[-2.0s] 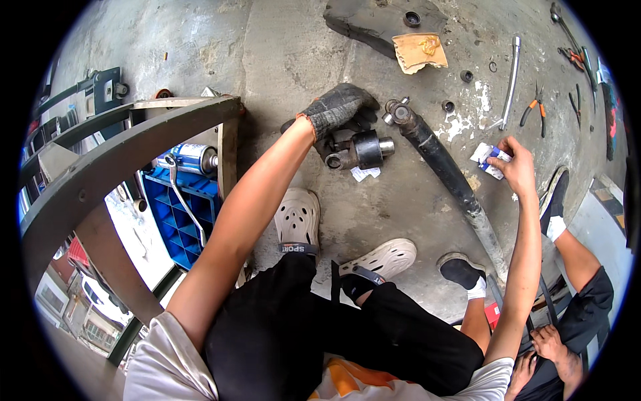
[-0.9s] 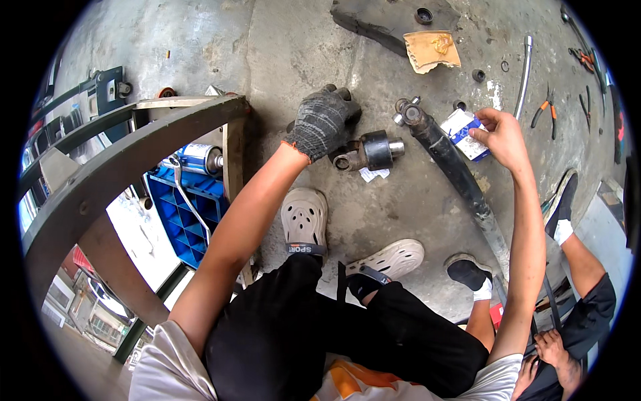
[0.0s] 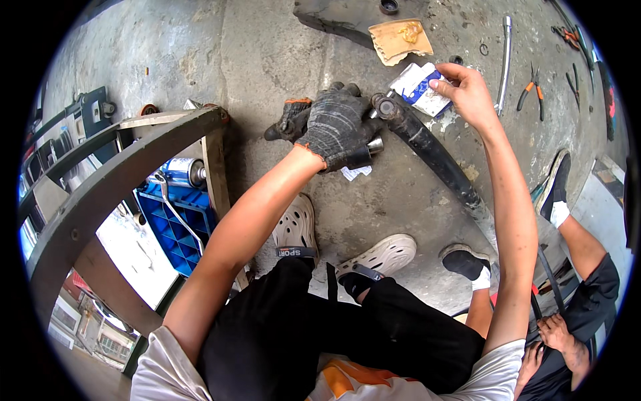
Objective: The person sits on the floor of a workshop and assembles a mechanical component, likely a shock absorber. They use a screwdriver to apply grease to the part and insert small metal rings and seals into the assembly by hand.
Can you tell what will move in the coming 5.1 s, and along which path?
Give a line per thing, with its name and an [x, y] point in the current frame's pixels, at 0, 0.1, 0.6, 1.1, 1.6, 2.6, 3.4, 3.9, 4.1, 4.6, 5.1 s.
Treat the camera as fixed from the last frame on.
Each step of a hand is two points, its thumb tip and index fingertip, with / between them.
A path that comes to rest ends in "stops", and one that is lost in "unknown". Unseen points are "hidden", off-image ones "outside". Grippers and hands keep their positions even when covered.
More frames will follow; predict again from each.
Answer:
white and blue packet: [422, 89] [420, 89] [420, 88] [427, 91] [478, 155] stops
grey work glove with orange cuff: [287, 120] [287, 120] [287, 120] [287, 120] [287, 120] [287, 120] [274, 106] [316, 109] [344, 96] [294, 96] [304, 107]
small metal bearing cap: [456, 60] [456, 60] [456, 60] [456, 60] [456, 60] [341, 110] [308, 95] [289, 87] [278, 100] [288, 107] [293, 109]
left hand: [379, 123]/[364, 115] [380, 123]/[364, 116] [379, 123]/[365, 115] [377, 125]/[366, 113] [380, 124]/[366, 111] [321, 112]/[335, 99] [261, 105]/[274, 90] [290, 85]/[290, 76] [262, 97]/[283, 84] [275, 99]/[292, 96] [272, 102]/[292, 96]
right hand: [430, 83]/[430, 70] [429, 84]/[429, 70] [428, 81]/[428, 69] [439, 84]/[434, 69] [480, 84]/[483, 70] [343, 126]/[347, 99] [280, 116]/[271, 92] [308, 100]/[318, 90] [333, 97]/[334, 79] [330, 112]/[313, 102] [322, 123]/[315, 114]

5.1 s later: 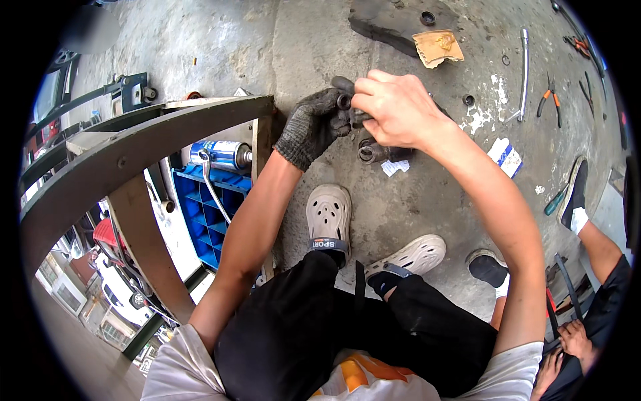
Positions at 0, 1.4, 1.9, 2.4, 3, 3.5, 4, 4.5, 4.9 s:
grey work glove with orange cuff: [353, 100] hidden [321, 105] stops
small metal bearing cap: [344, 101] [337, 101] [402, 102] [438, 90] [434, 101] [437, 106] [465, 116] [460, 111] [456, 107]
long black drive shaft: [487, 180] [487, 180] [487, 180] [487, 180] [467, 163] [464, 162] [468, 163] [465, 160] [475, 167]
left hand: [325, 93]/[343, 90] [324, 91]/[350, 89] [378, 94]/[379, 99] [403, 123]/[395, 108] [417, 129]/[423, 87] [417, 125]/[426, 91] [419, 121]/[439, 101] [421, 120]/[441, 101] [420, 114]/[440, 98]
right hand: [370, 114]/[365, 105] [366, 103]/[361, 85] [410, 110]/[404, 92] [440, 90]/[435, 86] [435, 98]/[434, 92] [444, 110]/[439, 97] [467, 113]/[462, 107] [469, 140]/[466, 130] [457, 105]/[454, 100]

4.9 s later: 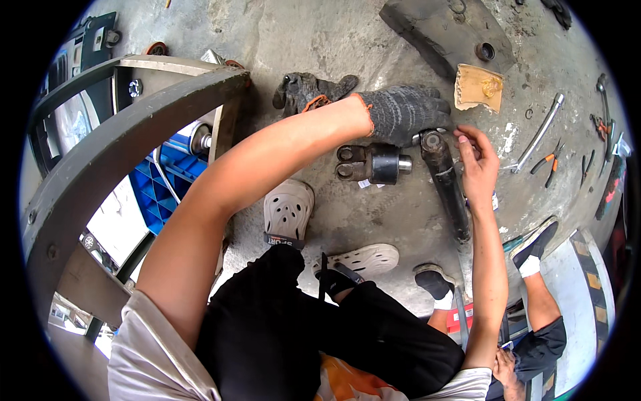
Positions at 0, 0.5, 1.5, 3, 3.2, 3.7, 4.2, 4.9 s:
small metal bearing cap: [456, 133] [439, 127] [442, 130] [443, 128] [445, 131] [442, 130] [442, 125] [434, 120]
left hand: [418, 133]/[446, 124] [415, 150]/[402, 134] [409, 159]/[411, 137] [409, 157]/[407, 139] [408, 157]/[407, 138] [409, 154]/[409, 134] [411, 152]/[409, 128] [417, 139]/[406, 126]
right hand: [460, 138]/[458, 129] [442, 128]/[435, 118] [442, 129]/[441, 126] [444, 132]/[444, 131] [446, 141]/[440, 127] [443, 131]/[442, 124] [439, 126]/[438, 125] [435, 119]/[432, 115]

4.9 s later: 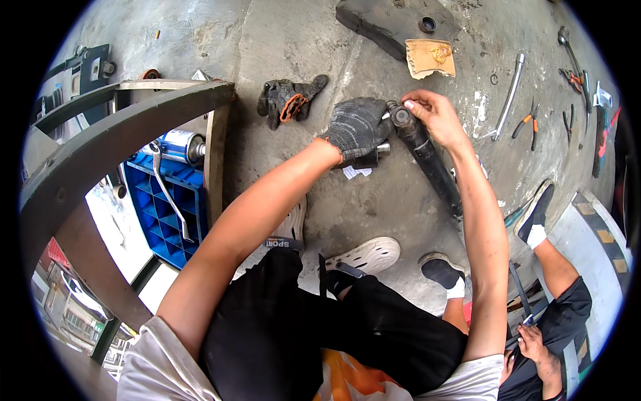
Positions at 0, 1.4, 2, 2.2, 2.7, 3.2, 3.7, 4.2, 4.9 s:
small metal bearing cap: [406, 104] hidden hidden hidden [426, 107] [438, 88] stops
small metal bearing cap: hidden hidden hidden hidden hidden hidden hidden [368, 124] [350, 92]
long black drive shaft: [444, 185] [439, 182] [439, 181] [438, 184] [442, 186] [440, 185] [413, 139] [416, 138] [447, 195]
left hand: [392, 123]/[381, 115] [390, 127]/[383, 116] [391, 125]/[379, 118] [388, 126]/[380, 118] [390, 124]/[379, 118] [390, 126]/[381, 115] [389, 124]/[377, 117] [376, 135]/[369, 122] [363, 107]/[361, 93]
right hand: [405, 103]/[403, 101] [407, 108]/[402, 103] [402, 109]/[400, 104] [402, 107]/[401, 105] [425, 115]/[426, 99] [438, 96]/[443, 79] [403, 149]/[421, 124] [404, 145]/[422, 124] [383, 171]/[390, 147]

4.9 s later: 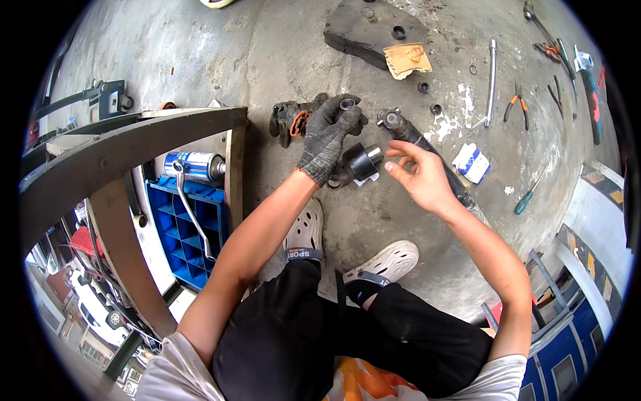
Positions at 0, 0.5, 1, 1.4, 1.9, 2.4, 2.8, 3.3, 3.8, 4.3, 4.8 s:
grey work glove with orange cuff: [291, 120] [291, 120] [291, 120] [291, 120] [291, 120] [291, 120] [291, 120] [291, 120] [291, 120] [351, 125] [290, 108]
small metal bearing cap: [348, 103] [364, 101] [348, 76] [340, 83] [351, 90] [317, 89] [262, 93] hidden hidden hidden hidden
green-handled screwdriver: [528, 195] [528, 195] [528, 195] [528, 195] [528, 195] [528, 195] [527, 187] [544, 131] [359, 154] [342, 153] [316, 164]
left hand: [360, 114]/[357, 103] [374, 112]/[363, 98] [357, 87]/[348, 76] [345, 89]/[347, 83] [361, 101]/[354, 82] [330, 96]/[324, 85] [271, 93]/[267, 90] [304, 140]/[297, 119] [314, 124]/[328, 114] [326, 97]/[343, 97] [265, 82]/[286, 74]
right hand: [388, 170]/[392, 148] [348, 174]/[345, 174] [381, 135]/[382, 139] [418, 169]/[418, 160] [366, 172]/[373, 186] [525, 194]/[533, 207] [517, 190]/[517, 196] [521, 147]/[518, 139] [353, 184]/[368, 186] [333, 173]/[343, 186] [326, 190]/[321, 205]

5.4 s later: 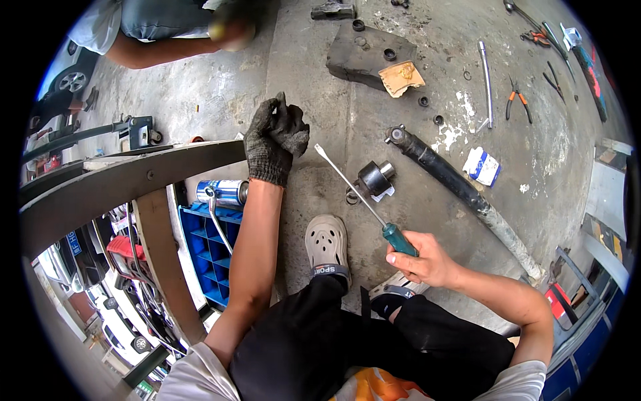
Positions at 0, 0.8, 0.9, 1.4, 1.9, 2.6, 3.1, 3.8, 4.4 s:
grey work glove with orange cuff: [290, 127] [316, 147] [323, 144] [322, 166] stops
small metal bearing cap: hidden hidden hidden [332, 150] [286, 113] [303, 152] [297, 148] [315, 129] [338, 108]
green-handled screwdriver: [382, 222] [337, 203] [346, 208] [397, 208] [381, 199] [343, 198] [345, 213] [370, 184] [482, 95]
left hand: [265, 107]/[280, 101] [298, 124]/[304, 125] [302, 123]/[307, 125] [339, 157]/[333, 150] [299, 114]/[293, 112] [315, 150]/[313, 151] [308, 145]/[303, 146] [320, 125]/[333, 125] [349, 113]/[347, 108]
right hand: [389, 257]/[395, 261] [340, 232]/[357, 234] [349, 234]/[367, 238] [423, 243]/[417, 240] [417, 227]/[423, 202] [373, 224]/[383, 211] [379, 243]/[394, 233] [446, 195]/[439, 169] [535, 98]/[532, 96]

